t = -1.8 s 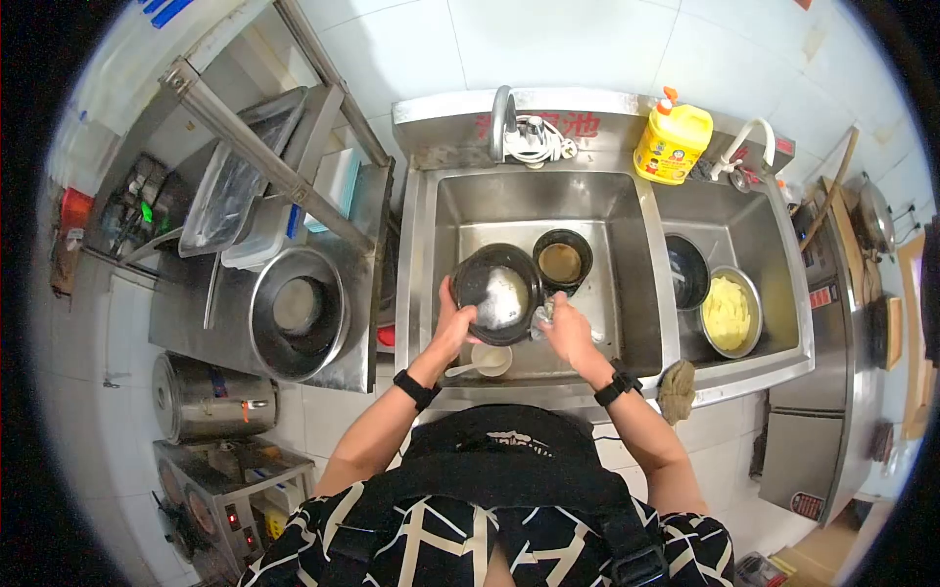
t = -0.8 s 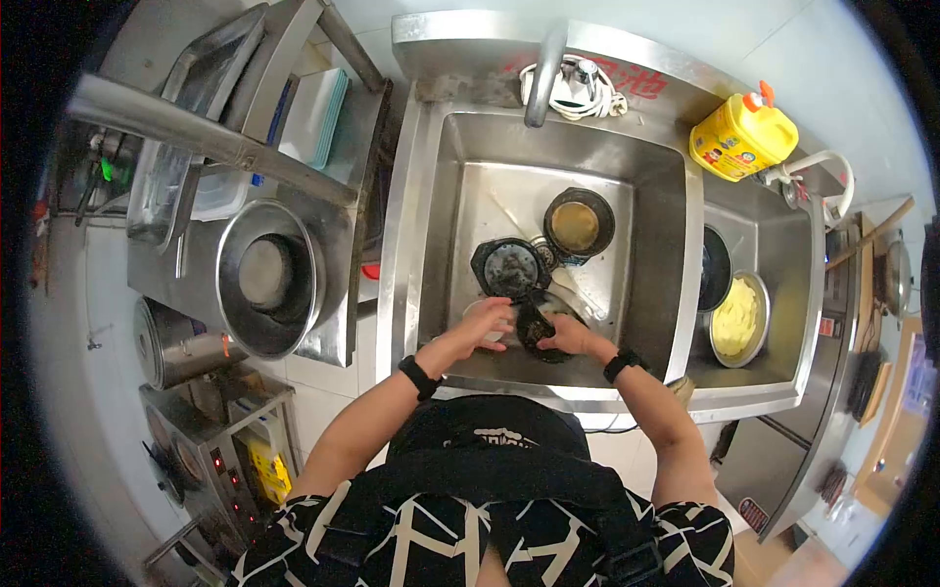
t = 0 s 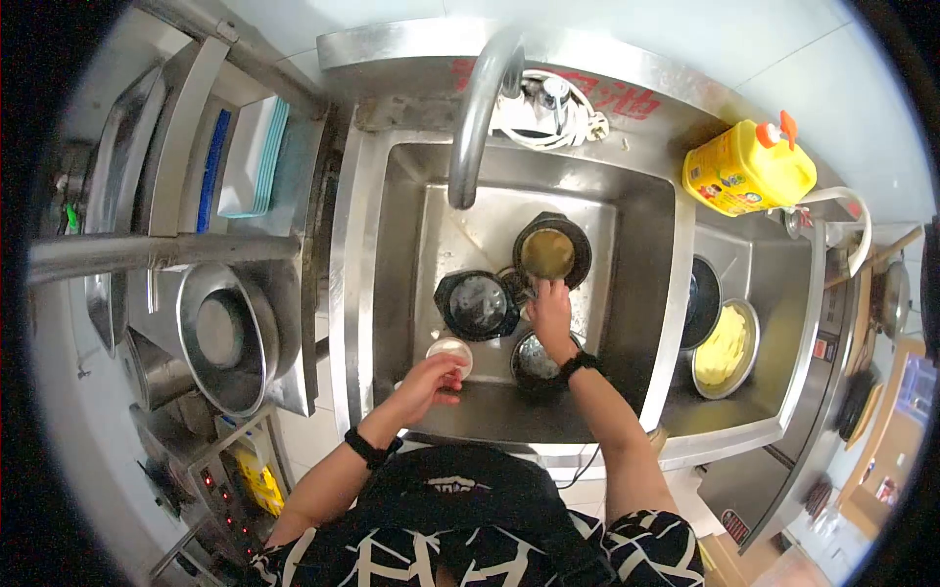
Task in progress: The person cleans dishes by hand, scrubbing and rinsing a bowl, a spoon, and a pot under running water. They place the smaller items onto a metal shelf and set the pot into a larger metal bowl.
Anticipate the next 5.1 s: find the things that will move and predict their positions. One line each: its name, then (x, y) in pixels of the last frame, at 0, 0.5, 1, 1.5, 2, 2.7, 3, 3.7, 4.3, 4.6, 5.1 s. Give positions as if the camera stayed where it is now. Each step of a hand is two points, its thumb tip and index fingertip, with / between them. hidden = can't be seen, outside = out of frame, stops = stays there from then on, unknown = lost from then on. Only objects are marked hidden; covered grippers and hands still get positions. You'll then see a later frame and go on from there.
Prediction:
black pot with brown residue: (549, 251) (556, 249) (469, 347) (467, 397) (447, 394) (452, 392) (458, 401) (465, 415) (441, 386) (446, 422) (449, 391)
gray scrubbing cloth: hidden hidden hidden hidden hidden hidden hidden (427, 470) (476, 400) (459, 423) (504, 376)
left hand: (454, 365)/(465, 365) (445, 374)/(455, 372) (428, 351)/(449, 355) (433, 437)/(446, 417) (427, 440)/(442, 426) (418, 440)/(414, 392) (420, 450)/(417, 396) (417, 449)/(429, 401) (425, 454)/(369, 405) (413, 446)/(377, 395) (405, 419)/(378, 365)
right hand: (529, 308)/(538, 289) (545, 287)/(545, 269) (438, 406)/(434, 384) (423, 420)/(425, 408) (460, 438)/(461, 418) (441, 439)/(444, 423) (465, 393)/(466, 382) (455, 464)/(430, 465) (467, 401)/(471, 383) (471, 416)/(459, 410) (491, 379)/(503, 368)

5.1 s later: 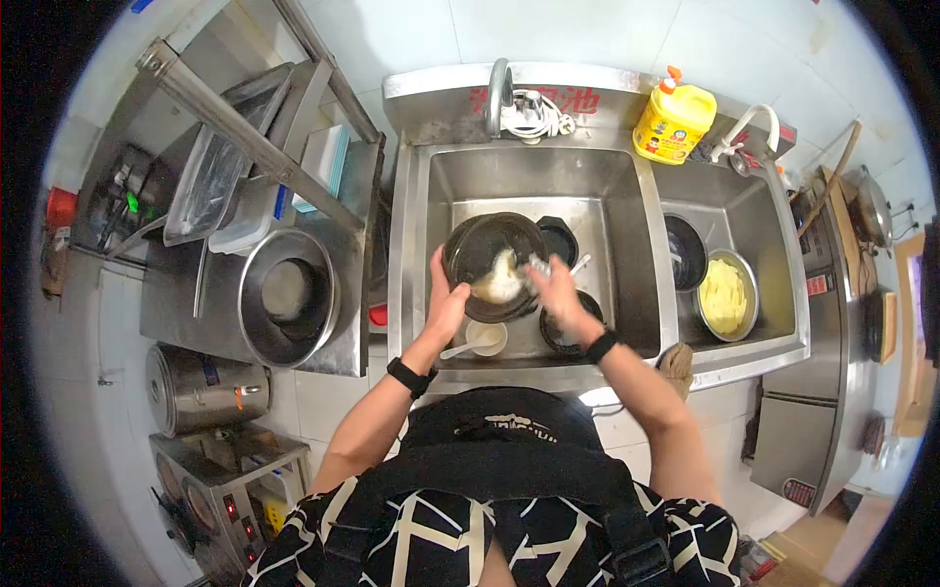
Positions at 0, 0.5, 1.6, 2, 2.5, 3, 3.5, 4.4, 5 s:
black pot with brown residue: (496, 267) (489, 268) (501, 225) stops
black pot tray with tabs: (557, 241) (557, 241) (566, 240) (549, 220) (548, 265) (519, 262) (526, 269) (502, 265) (554, 241)
gray scrubbing cloth: (535, 270) (526, 296) (584, 263) (573, 245) (523, 238) (484, 260) hidden hidden hidden
left hand: (465, 288)/(444, 244) (475, 285)/(450, 266) (493, 244)/(486, 242) (508, 239)/(505, 237) (511, 254)/(509, 258) (465, 250)/(477, 250) (466, 265)/(487, 263) (489, 282)/(498, 282) (488, 283)/(474, 283)
right hand: (526, 270)/(533, 267) (530, 288)/(532, 279) (586, 256)/(591, 258) (571, 240)/(574, 240) (521, 255)/(533, 228) (483, 278)/(480, 264) (485, 304)/(489, 300) (530, 247)/(503, 242) (572, 249)/(575, 251)

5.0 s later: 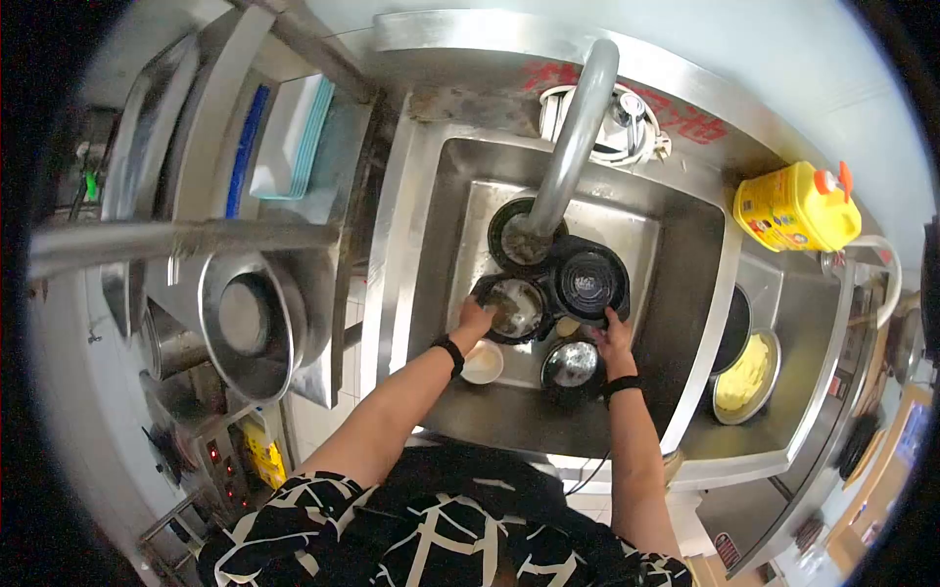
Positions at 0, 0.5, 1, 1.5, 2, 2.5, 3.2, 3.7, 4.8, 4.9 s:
black pot tray with tabs: (514, 308) (527, 309) (500, 352) (435, 412) (480, 380) (535, 307) (543, 309) (558, 295) (520, 275) (481, 300)
gray scrubbing cloth: hidden (603, 328) (486, 362) (428, 412) hidden hidden (572, 239) (616, 257) (595, 269) (528, 304)
left hand: (495, 302)/(479, 293) (504, 305)/(486, 293) (466, 341)/(455, 318) (396, 378)/(405, 342) (452, 369)/(442, 334) (481, 302)/(469, 262) (480, 300)/(481, 271) (517, 296)/(517, 267) (479, 287)/(475, 253) (455, 282)/(510, 262)
right hand: (607, 306)/(609, 302) (619, 318)/(606, 318) (497, 376)/(485, 360) (446, 431)/(434, 426) (670, 239)/(670, 204) (542, 113)/(545, 112) (592, 258)/(588, 219) (626, 274)/(628, 238) (568, 277)/(581, 259) (522, 317)/(532, 295)

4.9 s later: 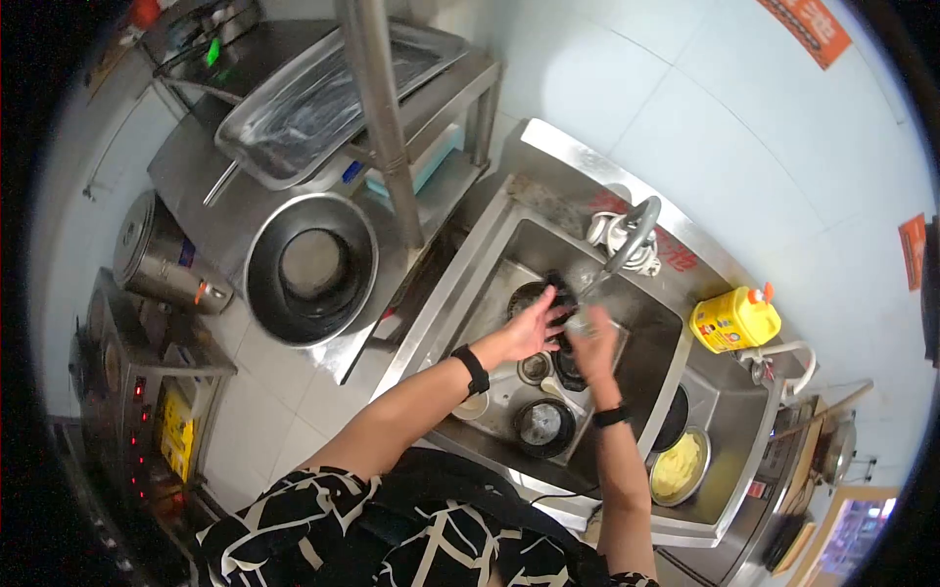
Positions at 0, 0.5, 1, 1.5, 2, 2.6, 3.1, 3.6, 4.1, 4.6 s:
black pot tray with tabs: (560, 305) (577, 328) (581, 317) (573, 323) (588, 330) (574, 330) (572, 304) (568, 330) (566, 316) (463, 338)
gray scrubbing cloth: (579, 320) (602, 289) (600, 300) (599, 310) (597, 320) (584, 322) (553, 328) (550, 292) (614, 350) (568, 414)
left hand: (551, 289)/(565, 299) (551, 310)/(576, 326) (551, 302)/(571, 314) (560, 344)/(552, 309) (632, 514)/(665, 482) (567, 312)/(562, 305) (564, 295)/(556, 300) (537, 338)/(544, 319) (536, 329)/(536, 312) (459, 352)/(497, 340)
right hand: (572, 328)/(583, 314) (602, 290)/(612, 273) (605, 290)/(613, 282) (604, 303)/(607, 311) (593, 321)/(604, 321) (583, 315)/(593, 312) (552, 344)/(558, 324) (548, 318)/(543, 297) (611, 348)/(617, 338) (579, 400)/(574, 403)

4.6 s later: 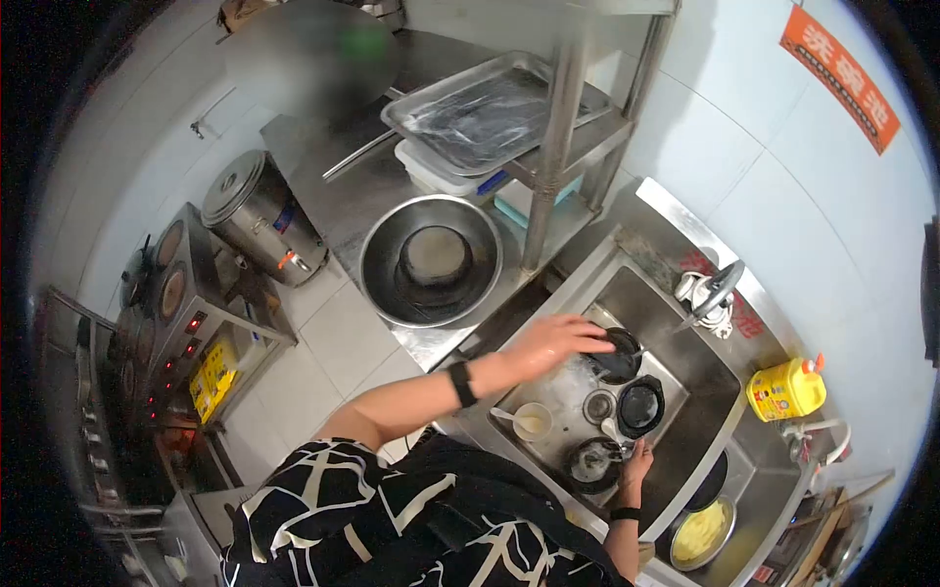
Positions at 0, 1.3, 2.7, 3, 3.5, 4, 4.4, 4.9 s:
black pot tray with tabs: (587, 336) (448, 260) (451, 230) stops
black pot tray with tabs: (640, 406) (617, 404) (641, 345) (656, 384) (650, 366) (663, 362) (657, 365) (643, 357)
gray scrubbing cloth: (626, 451) hidden (638, 357) (646, 346) (679, 381) (702, 391) (704, 390) (672, 360)
left hand: (574, 352)/(611, 346) (471, 260)/(478, 234) (635, 324)/(626, 330) (643, 347)/(627, 361) (640, 341)/(641, 342) (646, 349)/(643, 337) (632, 359)/(635, 348) (642, 336)/(643, 337)
right hand: (639, 439)/(633, 442) (610, 434)/(613, 431) (638, 377)/(638, 355) (647, 360)/(653, 335) (679, 378)/(688, 372) (701, 392)/(708, 385) (702, 400)/(706, 381) (665, 355)/(665, 351)

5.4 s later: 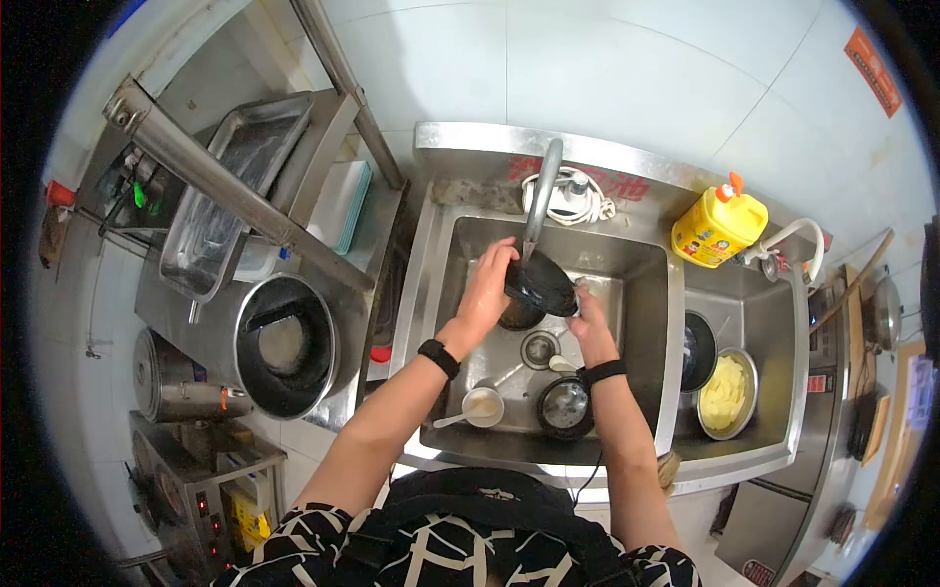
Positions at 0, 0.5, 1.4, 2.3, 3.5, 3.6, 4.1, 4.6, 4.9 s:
black pot with soapy residue: (567, 406) (567, 406) (567, 406) (567, 406) (556, 382) (552, 373) (513, 299) (506, 286) (511, 306)
black pot tray with tabs: (540, 283) (474, 295) (456, 359) (270, 320) (274, 313) stops
gray scrubbing cloth: (579, 291) (528, 290) (574, 407) (579, 414) hidden hidden (518, 317) (528, 290) (534, 272)
left hand: (502, 286)/(512, 265) (450, 323)/(445, 297) (427, 390)/(420, 354) (243, 326)/(249, 304) (449, 397)/(466, 388) (468, 385)/(483, 374) (492, 308)/(475, 295) (487, 306)/(498, 297) (487, 315)/(464, 280)
right hand: (576, 285)/(568, 280) (537, 277)/(528, 276) (583, 377)/(574, 383) (586, 390)/(577, 396) (556, 392)/(557, 387) (557, 379)/(552, 371) (510, 319)/(503, 299) (495, 332)/(479, 324) (543, 281)/(528, 265)

